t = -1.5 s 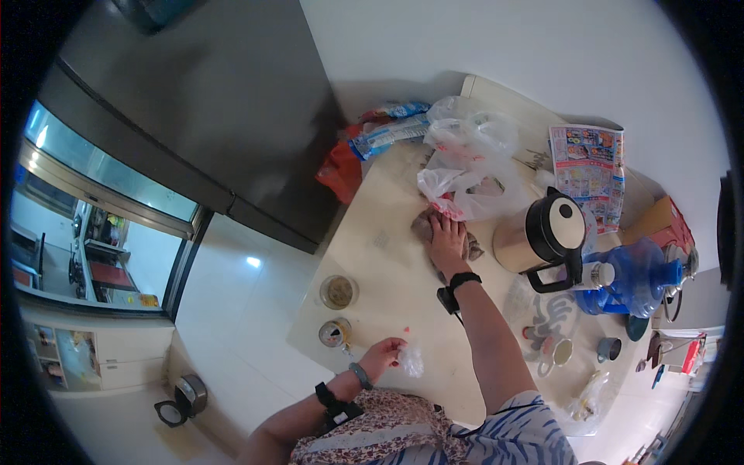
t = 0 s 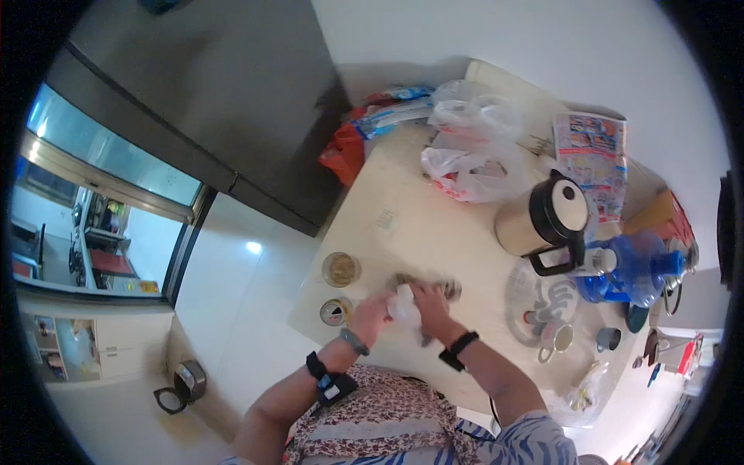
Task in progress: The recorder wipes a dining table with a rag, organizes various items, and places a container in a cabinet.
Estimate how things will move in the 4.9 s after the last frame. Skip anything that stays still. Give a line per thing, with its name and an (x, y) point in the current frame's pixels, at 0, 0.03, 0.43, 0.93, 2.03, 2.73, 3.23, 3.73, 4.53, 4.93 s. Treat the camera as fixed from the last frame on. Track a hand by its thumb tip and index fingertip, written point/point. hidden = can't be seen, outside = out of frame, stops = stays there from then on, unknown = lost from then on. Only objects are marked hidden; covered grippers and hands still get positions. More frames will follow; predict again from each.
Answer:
brown-grey rag: (432, 293) (439, 307) (456, 358) (483, 367) (489, 343) (488, 341) (487, 340) (486, 343) (489, 356) (489, 356)
small crumpled clear plastic wrap: (403, 306) (409, 303) (459, 255) stops
opened yellow drink can: (336, 312) (336, 312) (336, 312) (336, 312) (359, 322) (469, 289) stops
small metal pull tab: (351, 331) (351, 331) (351, 331) (351, 331) (351, 331) (351, 331) (348, 330) (362, 337) (423, 369) (418, 369)
left hand: (395, 307)/(398, 298) (397, 301)/(400, 292) (428, 235)/(419, 232) (316, 321)/(305, 303) (369, 331)/(357, 305) (466, 309)/(462, 264) (344, 331)/(340, 325) (363, 325)/(362, 324) (405, 368)/(411, 351) (413, 362)/(411, 358)
right hand: (412, 307)/(406, 289) (417, 323)/(412, 305) (449, 372)/(450, 351) (468, 365)/(491, 355) (478, 347)/(499, 334) (470, 347)/(496, 334) (472, 345)/(499, 331) (483, 347)/(505, 331) (426, 368)/(422, 370) (420, 370)/(422, 366)

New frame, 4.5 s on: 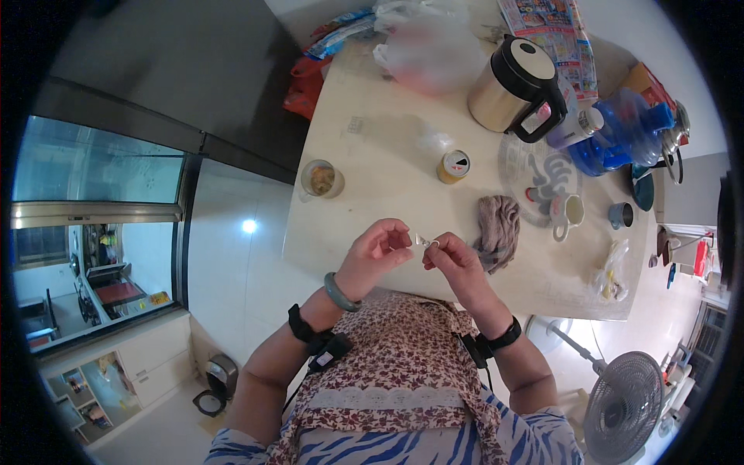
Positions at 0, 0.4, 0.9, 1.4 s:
left hand: (407, 254)/(408, 233) (415, 248)/(412, 244) (418, 238)/(416, 241) (423, 242)/(421, 246)
right hand: (431, 251)/(428, 255) (425, 257)/(427, 252) (429, 247)/(428, 240) (436, 245)/(431, 247)

